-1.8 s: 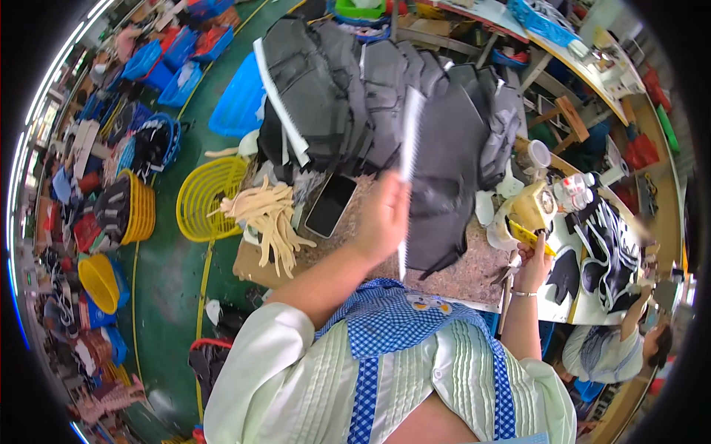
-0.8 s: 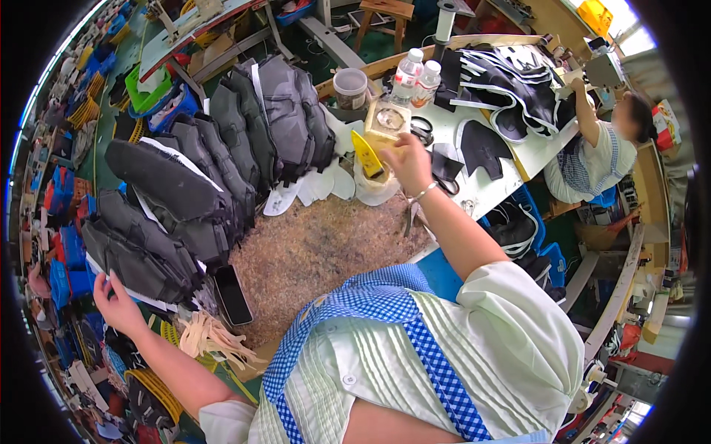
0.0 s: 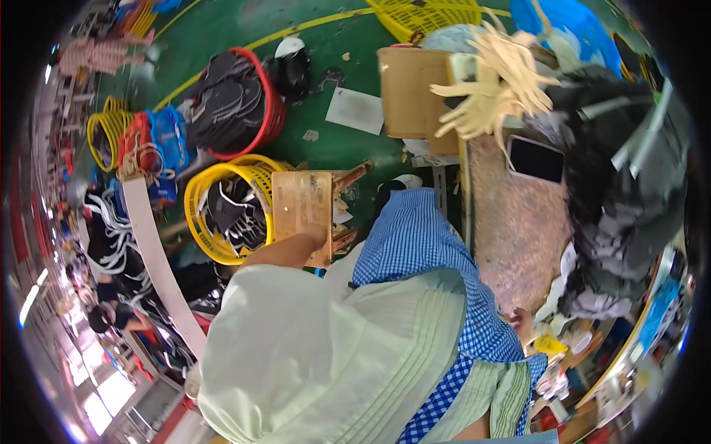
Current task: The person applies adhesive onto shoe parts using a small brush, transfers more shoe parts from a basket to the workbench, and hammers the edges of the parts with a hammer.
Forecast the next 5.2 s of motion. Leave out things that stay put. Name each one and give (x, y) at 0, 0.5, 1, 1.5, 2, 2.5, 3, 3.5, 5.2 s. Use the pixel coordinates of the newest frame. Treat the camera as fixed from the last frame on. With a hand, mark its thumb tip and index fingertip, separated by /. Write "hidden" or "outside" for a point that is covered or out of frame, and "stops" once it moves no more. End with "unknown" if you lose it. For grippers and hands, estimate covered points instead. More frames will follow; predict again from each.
black shoe upper with white edge: (605, 300) (605, 300) (605, 300) (605, 300) (605, 300) (605, 300) (605, 300) (605, 300) (627, 325)
left hand: (327, 236)/(323, 236) (339, 202)/(348, 210) (364, 176)/(365, 183) (415, 120)/(414, 117) (451, 202)/(452, 203) (481, 298)/(481, 291) (528, 281)/(529, 277) (564, 284)/(588, 300) (604, 306)/(612, 295)
right hand: (509, 314)/(518, 308) (491, 284)/(504, 266) (469, 276)/(483, 258) (476, 276)/(493, 272) (421, 383)/(419, 390) (531, 349)/(542, 372) (536, 347)/(547, 363) (587, 319)/(584, 321) (596, 346)/(600, 359)

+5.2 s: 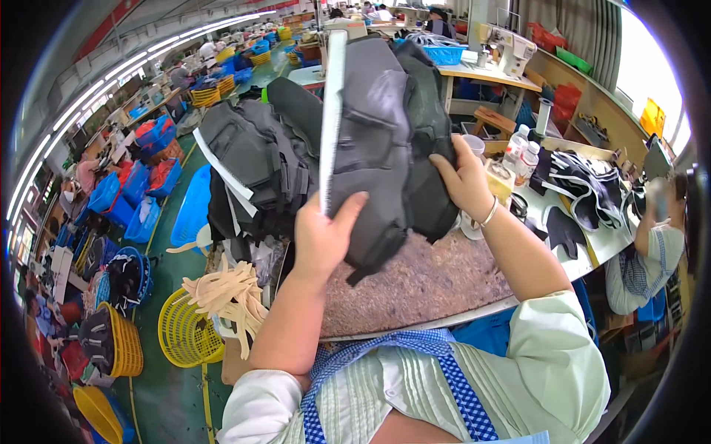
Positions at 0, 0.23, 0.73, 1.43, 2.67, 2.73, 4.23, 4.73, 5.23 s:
black shoe upper with white edge: (369, 155) (281, 155) (282, 191) (421, 327) (419, 311) (418, 311) (425, 303) stops
black shoe upper with white edge: (428, 139) (436, 131) (419, 215) stops
hammer with wooden handle: (521, 281) (521, 281) (521, 281) (521, 281) (553, 251) (547, 256) (470, 285) (464, 285) (457, 287)
left hand: (367, 196)/(361, 187) (291, 206)/(285, 192) (316, 258)/(294, 238) (417, 313)/(413, 307) (430, 306)/(436, 295) (430, 302)/(436, 292) (427, 309)/(430, 297) (424, 310)/(425, 298) (421, 316)/(424, 305)
right hand: (440, 157)/(452, 139) (449, 135)/(461, 127) (378, 220)/(377, 205) (454, 313)/(452, 289) (545, 264)/(541, 268) (534, 266)/(531, 268) (456, 297)/(466, 286) (456, 293)/(468, 283) (451, 298)/(463, 287)

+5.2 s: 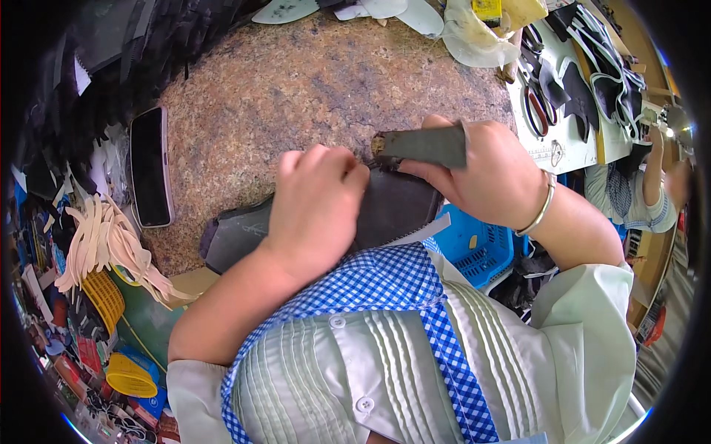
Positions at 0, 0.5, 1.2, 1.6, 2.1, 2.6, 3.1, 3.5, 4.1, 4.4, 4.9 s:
black shoe upper with white edge: (358, 216) (343, 226) (339, 229) (338, 226) (329, 228) (331, 230) (330, 234) (325, 238) stops
hammer with wooden handle: (424, 148) (398, 189) (391, 188) (392, 153) (398, 167) (377, 198) (373, 213) (353, 207) (318, 163) (323, 157) (319, 183)
left hand: (356, 197)/(361, 175) (334, 197)/(345, 172) (332, 212)/(336, 185) (332, 214)/(333, 189) (318, 207)/(317, 183) (314, 210)/(313, 186) (304, 218)/(305, 193) (301, 225)/(304, 207) (298, 227)/(291, 204) (298, 226)/(289, 203) (293, 227)/(284, 204)
right hand: (415, 176)/(439, 154) (405, 192)/(430, 165) (388, 194)/(412, 163) (372, 194)/(397, 160) (374, 201)/(365, 172) (366, 207)/(362, 181) (368, 215)/(369, 191) (367, 212)/(371, 188) (338, 197)/(357, 170) (332, 203)/(350, 176) (337, 208)/(340, 183)

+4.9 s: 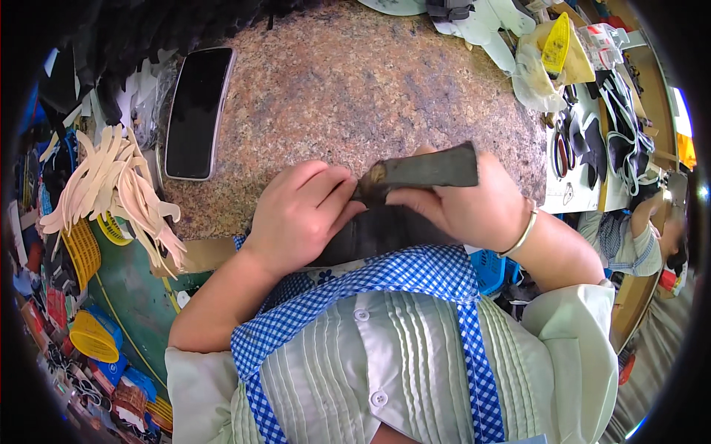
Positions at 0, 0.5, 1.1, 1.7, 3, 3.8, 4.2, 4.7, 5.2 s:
black shoe upper with white edge: (378, 228) (374, 228) (372, 223) (363, 236) (343, 238) (336, 243) (346, 233) (441, 147) (586, 138)
black shoe upper with white edge: (450, 9) (450, 9) (450, 9) (450, 9) (450, 9) (450, 9) (450, 9) (450, 9) outside
hammer with wooden handle: (422, 173) (416, 192) (412, 154) (373, 182) (349, 193) (318, 209) (311, 164) (433, 118) (433, 118)
left hand: (350, 211)/(351, 185) (341, 210)/(344, 185) (330, 212)/(332, 192) (324, 227)/(324, 209) (281, 222)/(269, 200) (285, 231)/(282, 219) (283, 229)/(268, 219) (263, 183)/(242, 162) (441, 2)/outside
right hand: (411, 201)/(419, 179) (395, 203)/(397, 182) (384, 185)/(418, 165) (369, 209)/(389, 184) (333, 223)/(324, 191) (322, 217)/(325, 195) (315, 170)/(330, 143) (506, 188)/(527, 155) (584, 139)/(602, 153)

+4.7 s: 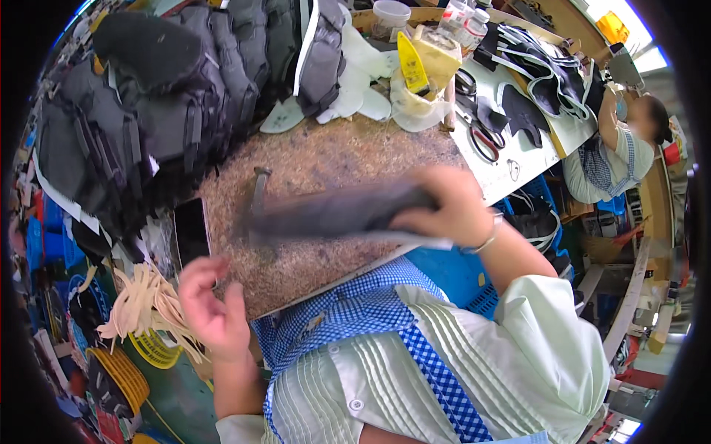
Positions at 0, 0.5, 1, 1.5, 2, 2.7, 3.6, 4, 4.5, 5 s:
black shoe upper with white edge: (344, 211) (495, 112) (494, 121) stops
black shoe upper with white edge: (320, 55) (325, 39) (334, 60) (331, 295) (341, 274) (343, 260) (345, 262) (343, 271) (340, 275) (330, 277)
hammer with wooden handle: (262, 191) (262, 191) (262, 191) (288, 212) (357, 138) (377, 182) (363, 217) (356, 227) (338, 209) (329, 213)
left hand: (238, 279)/(221, 269) (312, 97)/(290, 86) (372, 194)/(337, 157) (335, 256)/(327, 243) (344, 236)/(346, 214) (350, 238)/(355, 221) (344, 247)/(343, 228) (338, 251)/(337, 235) (339, 257)/(341, 241) (331, 266)/(334, 252)
right hand: (411, 210)/(413, 176) (495, 115)/(519, 111) (402, 120)/(402, 90) (331, 215)/(331, 187) (365, 172)/(363, 144) (393, 213)/(392, 195) (379, 231)/(393, 208) (376, 235)/(390, 213) (363, 233)/(379, 210) (356, 237)/(369, 214)

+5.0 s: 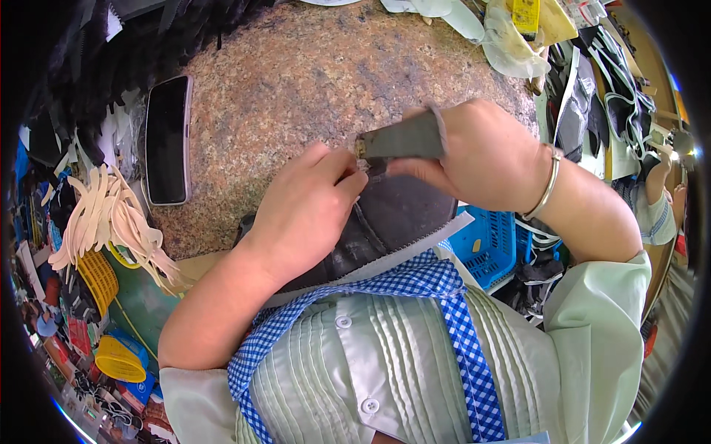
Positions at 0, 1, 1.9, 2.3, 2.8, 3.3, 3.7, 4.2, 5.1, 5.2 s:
black shoe upper with white edge: (358, 233) (350, 234) (350, 236) (343, 248) (345, 240) (342, 244) (340, 245) (340, 251) (336, 259) (335, 257)
hammer with wooden handle: (403, 140) (406, 187) (392, 183) (357, 213) (334, 186) (334, 194) (351, 194) (330, 223) (313, 253) (311, 243)
left hand: (349, 201)/(359, 183) (335, 203)/(332, 185) (330, 225)/(333, 200) (324, 216)/(322, 197) (326, 227)/(320, 208) (324, 229)/(313, 212) (305, 229)/(296, 207) (307, 225)/(295, 209) (296, 240)/(296, 221) (287, 243)/(285, 223)
right hand: (403, 177)/(427, 149) (395, 200)/(396, 175) (379, 208)/(398, 176) (371, 208)/(391, 177) (348, 206)/(372, 168) (357, 211)/(375, 175) (362, 217)/(368, 181) (341, 227)/(342, 189) (340, 237)/(354, 210) (335, 239)/(353, 206)

